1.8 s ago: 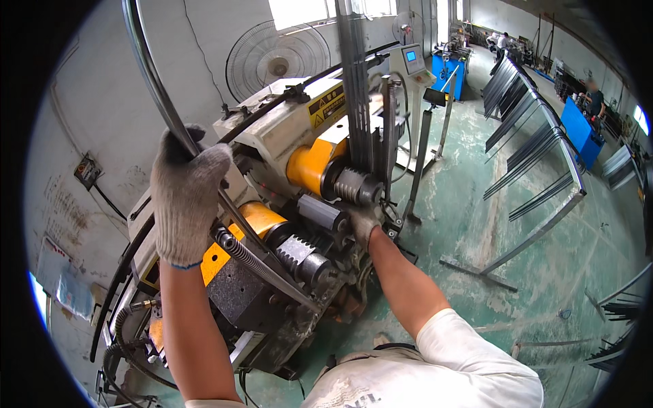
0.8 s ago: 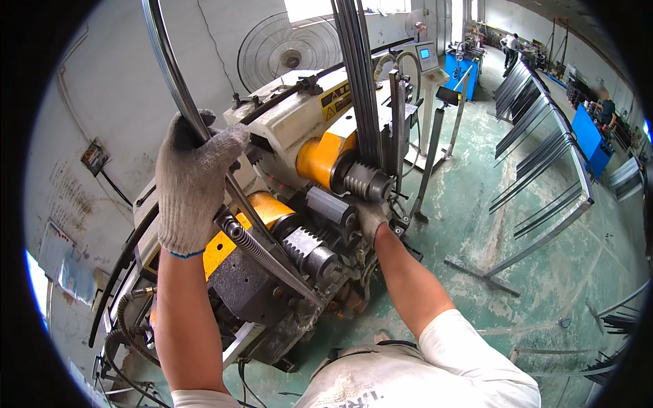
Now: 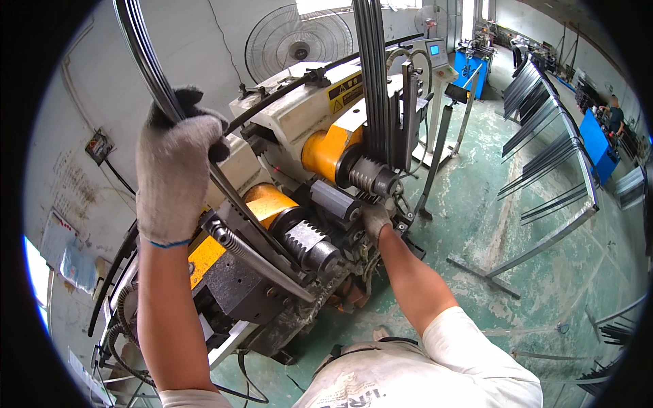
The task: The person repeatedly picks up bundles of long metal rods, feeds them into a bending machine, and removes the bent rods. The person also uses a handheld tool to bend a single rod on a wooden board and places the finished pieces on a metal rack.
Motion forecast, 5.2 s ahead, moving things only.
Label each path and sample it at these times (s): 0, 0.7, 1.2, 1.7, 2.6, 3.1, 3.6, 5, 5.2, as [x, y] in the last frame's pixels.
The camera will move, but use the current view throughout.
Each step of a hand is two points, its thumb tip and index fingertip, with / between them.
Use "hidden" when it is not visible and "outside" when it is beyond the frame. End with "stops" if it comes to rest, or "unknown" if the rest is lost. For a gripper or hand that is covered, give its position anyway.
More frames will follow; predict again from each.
bundle of dark metal rods: [347, 231] [346, 229] [346, 227] [363, 237] [608, 205] [573, 157] hidden hidden hidden
left hand: [208, 118]/[199, 99] [204, 151]/[190, 128] [206, 155]/[189, 128] [210, 172]/[187, 143] [474, 302]/[476, 296] [486, 294]/[478, 293] outside unknown
right hand: [356, 201]/[351, 200] [352, 204]/[350, 205] [349, 206]/[347, 207] [361, 209]/[357, 208] [601, 203]/[602, 204] [580, 159]/[580, 167] [519, 287]/[518, 281] outside outside

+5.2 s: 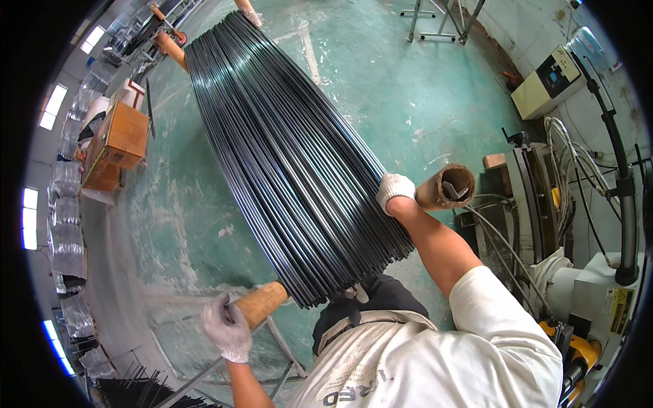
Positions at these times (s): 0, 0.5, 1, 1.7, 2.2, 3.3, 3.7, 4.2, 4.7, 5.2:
bundle of dark metal rods: hidden hidden [312, 144] [379, 276] [476, 375] [547, 381] [547, 381] [544, 384] [532, 382] [546, 396]
left hand: [231, 306]/[227, 298] [231, 305]/[226, 297] [252, 303]/[244, 298] [380, 238]/[387, 250] [505, 270]/[511, 268] [579, 267]/[576, 273] [576, 290]/[575, 296] [578, 259]/[576, 263] [574, 247]/[575, 252] [573, 296]/[571, 298]
right hand: [385, 191]/[387, 189] [369, 202]/[382, 186] [370, 243]/[388, 240] [422, 406]/outside outside [542, 401]/[542, 393] [541, 387]/[542, 384] [542, 392]/[543, 387] [515, 403]/[514, 396] [497, 386]/[493, 383]

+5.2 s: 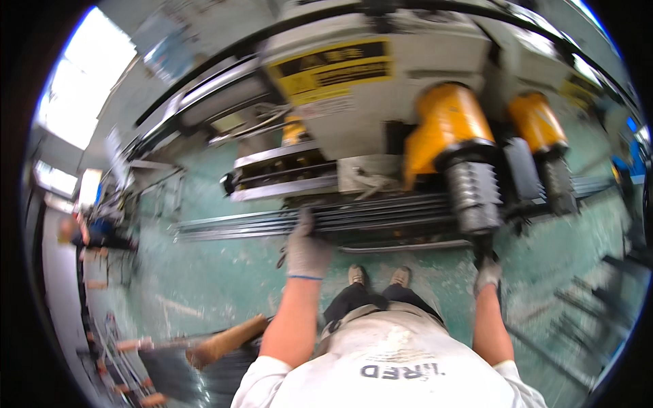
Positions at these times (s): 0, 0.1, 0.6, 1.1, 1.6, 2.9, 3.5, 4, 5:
bundle of dark metal rods: [505, 201] [498, 194] [509, 196] [500, 199] [486, 207] [514, 219] [504, 209] [491, 197] [487, 172]
left hand: [300, 215]/[311, 208] [296, 216]/[307, 209] [191, 231]/[199, 224] [168, 240]/[173, 234] [178, 240]/[177, 232] [236, 255]/[247, 249] [287, 237]/[296, 232] [270, 233]/[278, 232] unknown
right hand: [484, 245]/[483, 243] [477, 248]/[474, 249] [454, 300]/[450, 305] [427, 296]/[428, 299] [424, 294]/[427, 296] [434, 272]/[436, 282] [448, 265]/[448, 268] [502, 227]/[503, 220] [514, 166]/[508, 160]

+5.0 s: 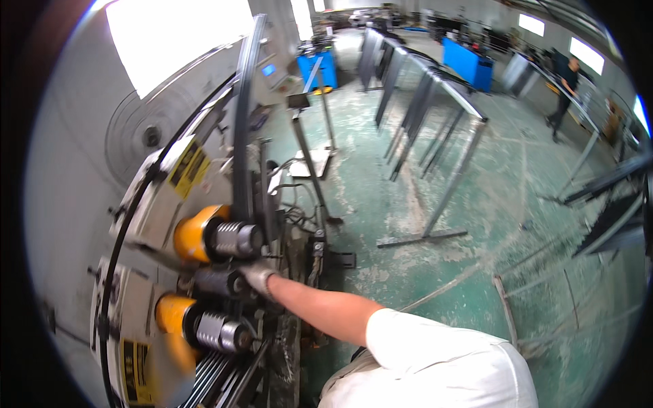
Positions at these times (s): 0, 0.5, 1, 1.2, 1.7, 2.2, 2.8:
bundle of dark metal rods: [233, 288] [231, 266] [228, 276] [251, 292] [236, 300] [236, 304] [246, 295]
right hand: [229, 265]/[231, 261] [224, 260]/[224, 251] [226, 265]/[225, 260] [234, 260]/[231, 260] [234, 258]/[234, 257] [239, 253]/[243, 255] [249, 265]/[245, 265]

